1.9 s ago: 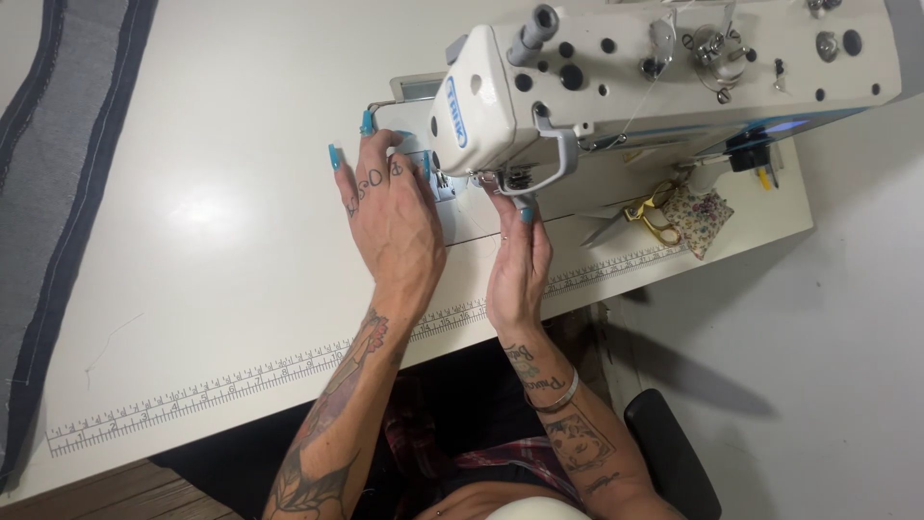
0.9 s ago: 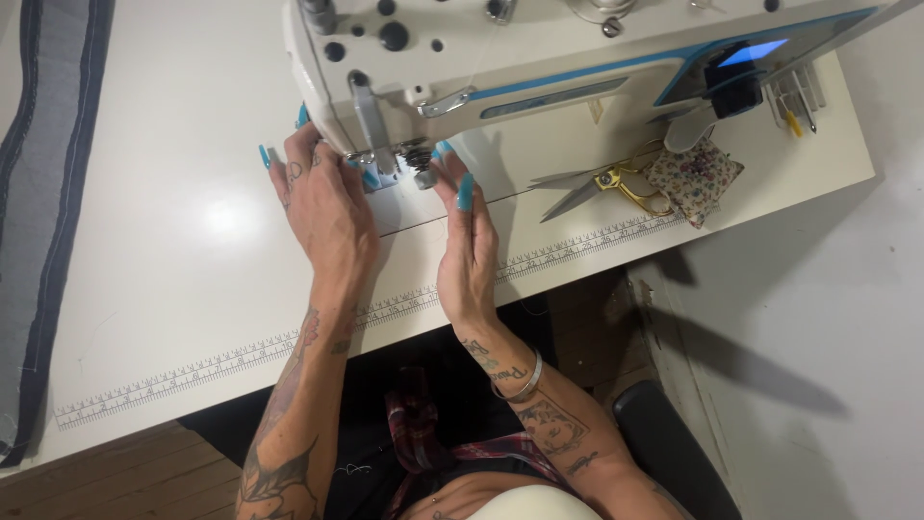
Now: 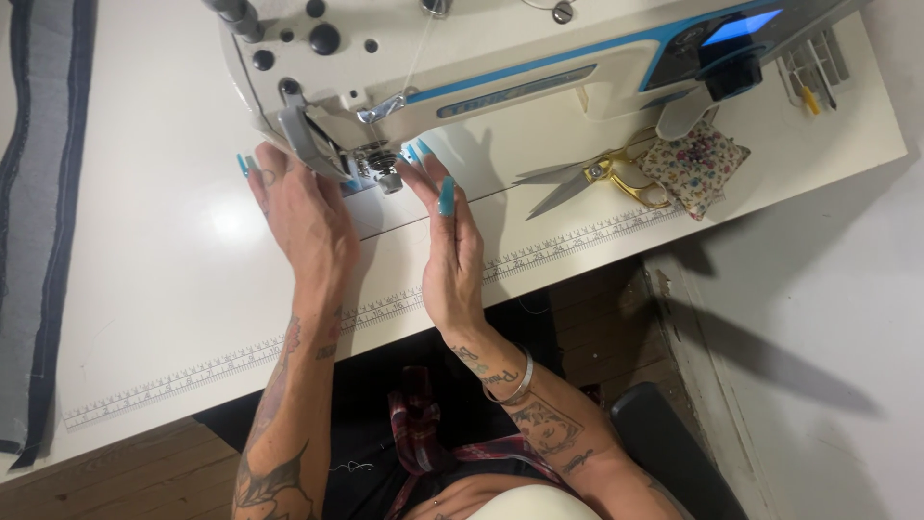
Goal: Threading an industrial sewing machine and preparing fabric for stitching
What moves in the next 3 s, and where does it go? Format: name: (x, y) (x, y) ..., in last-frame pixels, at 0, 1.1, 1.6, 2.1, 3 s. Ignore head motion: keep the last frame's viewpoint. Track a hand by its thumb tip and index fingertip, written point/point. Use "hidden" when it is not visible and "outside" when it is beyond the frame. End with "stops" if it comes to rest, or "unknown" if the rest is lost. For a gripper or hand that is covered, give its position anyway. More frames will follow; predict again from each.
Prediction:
white sewing thread: hidden (298, 222) (291, 222) (271, 228) (260, 237)
left hand: (318, 164)/(335, 167) (256, 258)/(296, 270) (256, 257)/(298, 274) (243, 268)/(287, 285) (233, 274)/(278, 291)
right hand: (442, 198)/(415, 161) (334, 299)/(333, 301) (327, 304)/(333, 302) (283, 297)/(289, 284) (270, 301)/(281, 291)

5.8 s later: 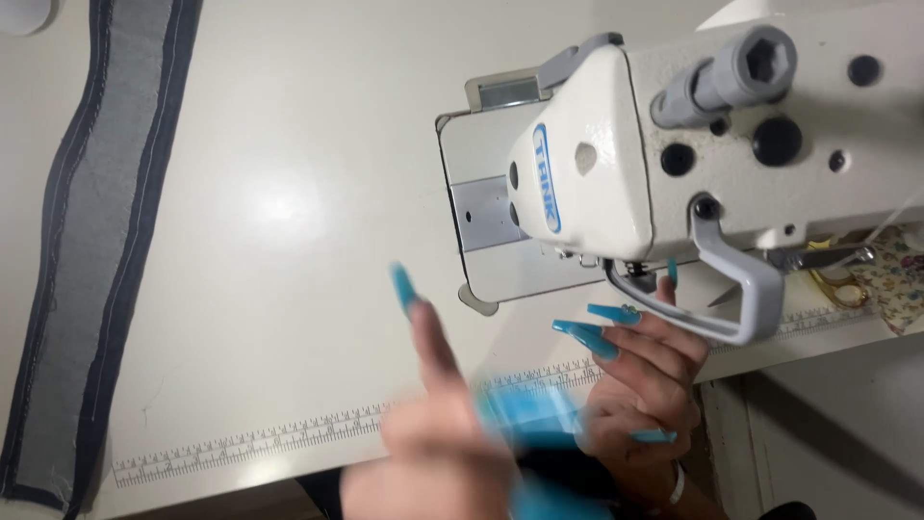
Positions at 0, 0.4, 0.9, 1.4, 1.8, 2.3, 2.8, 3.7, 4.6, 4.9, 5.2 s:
white sewing thread: hidden (513, 373) (547, 457) outside outside (537, 372) (493, 240) (479, 212) stops
left hand: (427, 380)/(408, 305) (452, 418)/(465, 405) outside/(509, 490) outside/(622, 472) outside (448, 374)/(465, 388) (467, 230)/(472, 234) (452, 219)/(463, 205) (450, 209)/(461, 188) stops
right hand: (655, 411)/(604, 360) (643, 477)/(606, 386) outside/(548, 477) outside outside (632, 433)/(604, 424) (548, 301)/(546, 234) (504, 278)/(502, 220) (503, 276)/(495, 220) (506, 275)/(499, 217) (500, 277)/(492, 220)

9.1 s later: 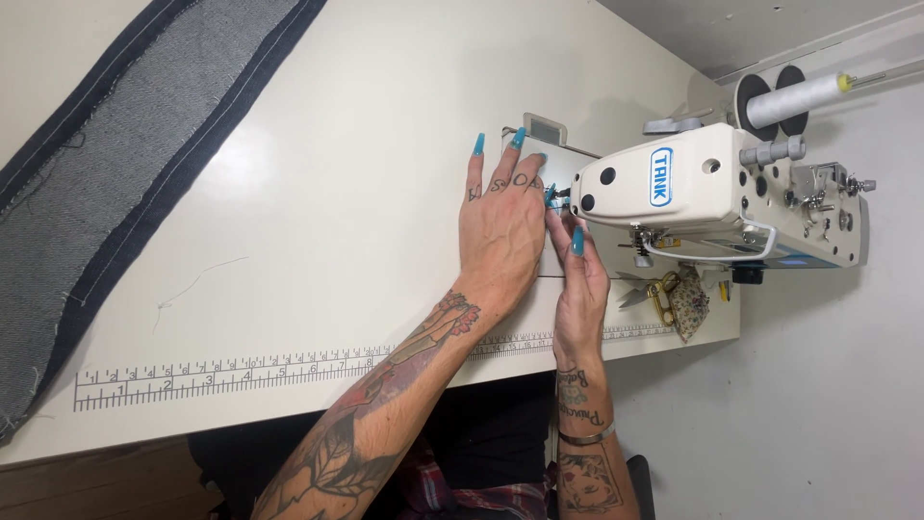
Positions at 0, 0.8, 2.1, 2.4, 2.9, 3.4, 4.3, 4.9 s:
white sewing thread: (557, 198) (559, 198) (558, 199) (558, 199) (558, 201) (559, 201) (565, 206) (572, 221)
left hand: (530, 199)/(536, 178) (531, 201)/(537, 178) (529, 204)/(535, 181) (529, 203)/(535, 181) (529, 200)/(536, 179) (530, 202)/(539, 179) (528, 220)/(544, 200) (555, 214)/(551, 213)
right hand: (576, 242)/(557, 211) (575, 243)/(557, 211) (574, 242)/(555, 210) (575, 243)/(556, 210) (577, 243)/(559, 211) (582, 244)/(562, 212) (591, 250)/(568, 217) (605, 260)/(587, 223)

